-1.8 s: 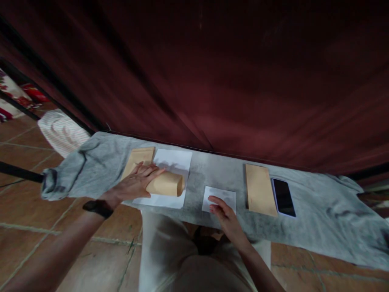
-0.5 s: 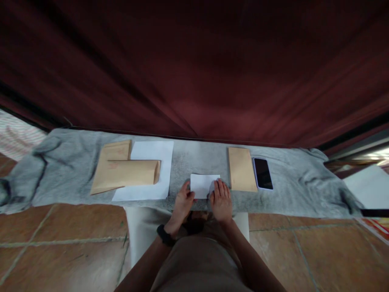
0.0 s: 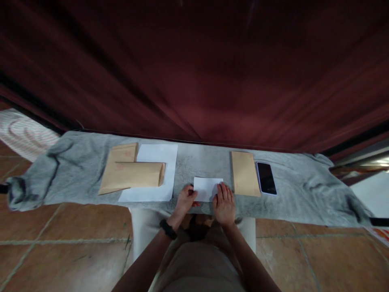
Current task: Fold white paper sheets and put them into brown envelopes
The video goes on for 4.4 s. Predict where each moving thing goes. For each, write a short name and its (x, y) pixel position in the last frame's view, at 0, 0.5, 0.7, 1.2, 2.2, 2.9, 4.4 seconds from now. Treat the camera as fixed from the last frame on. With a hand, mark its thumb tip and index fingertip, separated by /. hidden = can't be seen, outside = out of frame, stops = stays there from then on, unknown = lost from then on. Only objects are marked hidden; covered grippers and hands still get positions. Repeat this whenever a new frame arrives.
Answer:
left hand: (199, 191)/(196, 192) (197, 192)/(195, 193) (198, 192)/(196, 193) (200, 192)/(197, 193) (199, 191)/(198, 190) (195, 185)/(194, 186) (203, 193)/(202, 182)
right hand: (217, 197)/(217, 185) (217, 197)/(217, 186) (217, 197)/(217, 186) (218, 197)/(217, 187) (218, 197)/(218, 186) (209, 187)/(207, 178) (206, 191)/(205, 181)

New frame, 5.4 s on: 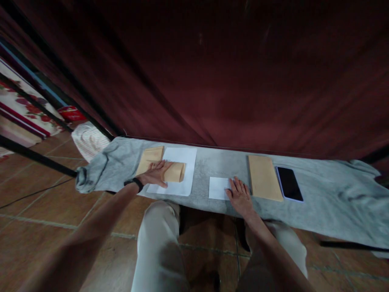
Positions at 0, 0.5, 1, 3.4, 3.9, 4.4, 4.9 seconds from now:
brown envelope: (165, 171) (166, 171) (173, 170) (217, 246) (214, 252) (211, 244) (215, 218)
left hand: (165, 188)/(171, 163) (163, 185)/(172, 163) (172, 182)/(179, 157) (204, 253)/(229, 242) (206, 268)/(234, 265) (207, 259)/(237, 266) (212, 222)/(235, 231)

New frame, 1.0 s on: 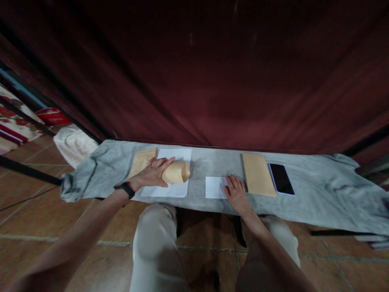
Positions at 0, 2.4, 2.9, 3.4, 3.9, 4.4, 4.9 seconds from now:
brown envelope: (167, 172) (215, 247) (213, 255) (210, 247) (213, 217) (208, 183) (202, 177)
left hand: (167, 185)/(173, 159) (203, 254)/(227, 241) (206, 269)/(233, 263) (207, 260)/(236, 263) (210, 222)/(232, 229) (205, 195)/(219, 181) (203, 187)/(217, 173)

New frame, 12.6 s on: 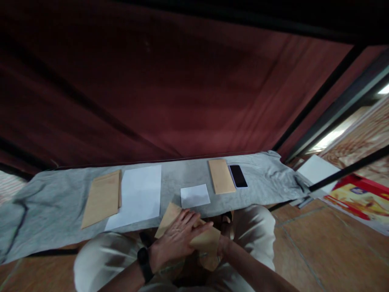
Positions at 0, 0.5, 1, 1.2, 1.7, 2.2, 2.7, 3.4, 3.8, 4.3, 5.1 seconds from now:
brown envelope: (190, 234) (187, 236) (172, 214) (159, 206) (149, 208) (151, 206) (158, 200) (164, 202) (170, 200) (179, 198) (188, 193)
folded white paper: (195, 195) (195, 195) (195, 195) (195, 195) (195, 195) (201, 191) (195, 196) (198, 199) (197, 202) (199, 202) (210, 193)
left hand: (193, 245)/(210, 225) (190, 256)/(206, 236) (174, 225)/(190, 205) (164, 216)/(171, 193) (155, 216)/(157, 192) (158, 216)/(159, 189) (165, 210)/(168, 188) (171, 212)/(174, 189) (178, 213)/(179, 187) (185, 211)/(188, 187) (182, 205)/(169, 190)

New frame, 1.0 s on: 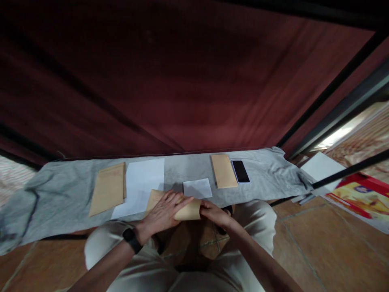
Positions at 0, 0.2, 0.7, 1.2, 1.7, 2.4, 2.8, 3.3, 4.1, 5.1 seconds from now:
brown envelope: (174, 207) (161, 199) (152, 200) (154, 198) (161, 193) (167, 194) (173, 193) (181, 191) (190, 187) (187, 188)
folded white paper: (198, 189) (198, 189) (197, 189) (203, 185) (198, 190) (200, 193) (199, 195) (201, 196) (212, 187) (208, 194)
left hand: (176, 217)/(192, 198) (166, 208)/(173, 187) (157, 208)/(159, 185) (161, 208)/(162, 183) (167, 202)/(170, 181) (174, 205)/(177, 183) (180, 206)/(181, 181) (188, 204)/(191, 182) (185, 199)/(172, 184) (187, 199)/(183, 201)
right hand: (196, 206)/(192, 206) (211, 192)/(207, 190) (204, 191)/(209, 185) (212, 188)/(213, 189) (213, 190)/(210, 190) (211, 194)/(208, 198) (209, 196)/(206, 202) (204, 196)/(200, 200) (206, 193)/(204, 201) (205, 195)/(200, 198)

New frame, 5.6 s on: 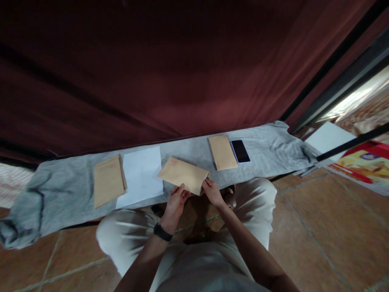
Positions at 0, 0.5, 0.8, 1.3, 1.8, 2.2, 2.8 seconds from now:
brown envelope: (184, 175) (183, 162) stops
left hand: (186, 185)/(182, 188) (181, 170)/(178, 168) (180, 167)/(179, 162) (185, 180)/(186, 172) (185, 183)/(186, 176) (183, 183)/(185, 177) (182, 182)/(188, 178)
right hand: (201, 181)/(198, 185) (204, 179)/(202, 182) (208, 180)/(203, 178) (200, 181)/(195, 178) (199, 182)/(193, 179) (197, 179)/(193, 175) (194, 177)/(192, 176)

